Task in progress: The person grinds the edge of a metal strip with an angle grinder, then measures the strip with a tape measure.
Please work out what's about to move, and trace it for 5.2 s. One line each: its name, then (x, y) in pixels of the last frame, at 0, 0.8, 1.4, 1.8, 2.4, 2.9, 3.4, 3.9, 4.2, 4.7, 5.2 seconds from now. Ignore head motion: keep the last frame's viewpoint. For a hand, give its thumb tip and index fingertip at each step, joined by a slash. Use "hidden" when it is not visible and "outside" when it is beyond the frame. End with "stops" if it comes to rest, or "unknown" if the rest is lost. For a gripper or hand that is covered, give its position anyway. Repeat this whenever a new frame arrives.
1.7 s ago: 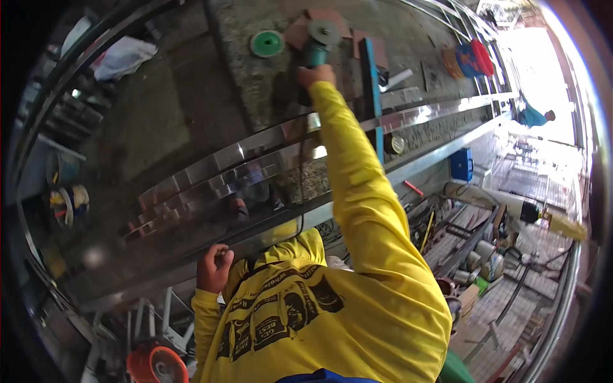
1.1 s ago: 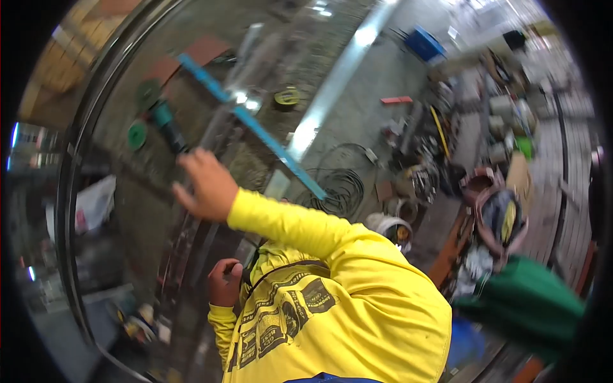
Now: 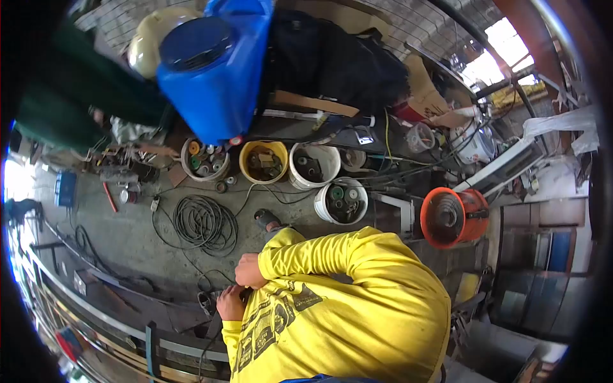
dark cutting disc: hidden hidden hidden hidden hidden hidden hidden hidden hidden (341, 204) (316, 232)
left hand: (247, 291)/(243, 287) (223, 295)/(216, 299) (186, 284)/(186, 288) (185, 259)/(180, 260) (210, 261)/(202, 261) (287, 267)/(277, 268) (276, 268)/(267, 272) (284, 281)/(277, 280) (279, 266)/(262, 256) (295, 268)/(276, 263) (317, 236)/(317, 235)
right hand: (254, 283)/(250, 280) (228, 275)/(227, 273) (192, 275)/(204, 267) (260, 248)/(269, 249) (308, 248)/(315, 249) (355, 252)/(358, 256) (354, 249)/(355, 251) (345, 236)/(347, 235) (337, 214)/(336, 212) (347, 199)/(349, 200) (324, 216)/(324, 220)

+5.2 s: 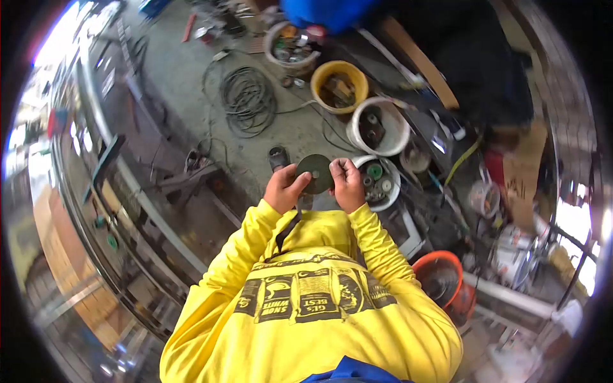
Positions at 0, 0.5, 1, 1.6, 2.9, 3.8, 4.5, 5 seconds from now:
dark cutting disc: (314, 174) (207, 196) (115, 182) (124, 187) stops
yellow and black tape measure: (102, 146) (102, 146) (102, 146) (102, 146) (102, 146) (86, 190) (123, 267) (103, 229)
left hand: (307, 175)/(310, 176) (189, 207)/(198, 212) (162, 230)/(169, 229) (118, 207)/(123, 203) (125, 223)/(127, 220) (97, 205)/(101, 203) (198, 323)/(203, 319) (209, 316)/(218, 321)
right hand: (333, 164)/(331, 169) (198, 201)/(203, 201) (112, 183)/(114, 182) (113, 186)/(114, 182) (81, 182)/(83, 180) (85, 191)/(88, 194) (127, 267)/(123, 263) (106, 230)/(102, 226)

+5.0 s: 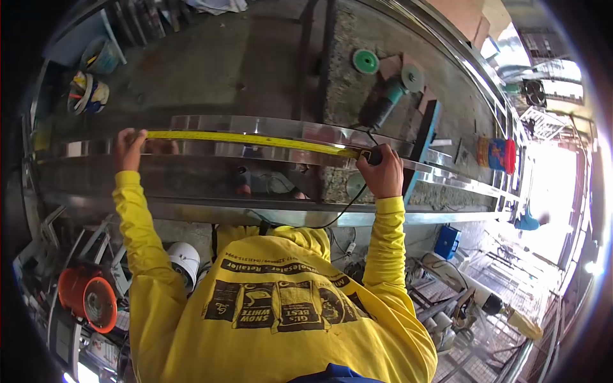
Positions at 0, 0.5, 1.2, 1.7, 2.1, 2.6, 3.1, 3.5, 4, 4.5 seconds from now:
yellow and black tape measure: (372, 156) (391, 160) (396, 165) (398, 166) (404, 168) (404, 167) (405, 176) (409, 168) (408, 166) (389, 138)
left hand: (140, 132)/(130, 129) (322, 154)/(324, 139) (260, 152)/(261, 137) (360, 150)/(335, 157) (342, 150)/(330, 161) (343, 154)/(328, 155) stops
right hand: (362, 157)/(375, 154) (382, 162)/(396, 157) (389, 168)/(403, 162) (393, 169)/(406, 162) (403, 170)/(413, 165) (399, 166)/(410, 163) (396, 181)/(419, 166) (403, 166)/(423, 158) (406, 174)/(423, 154) (402, 173)/(411, 160)

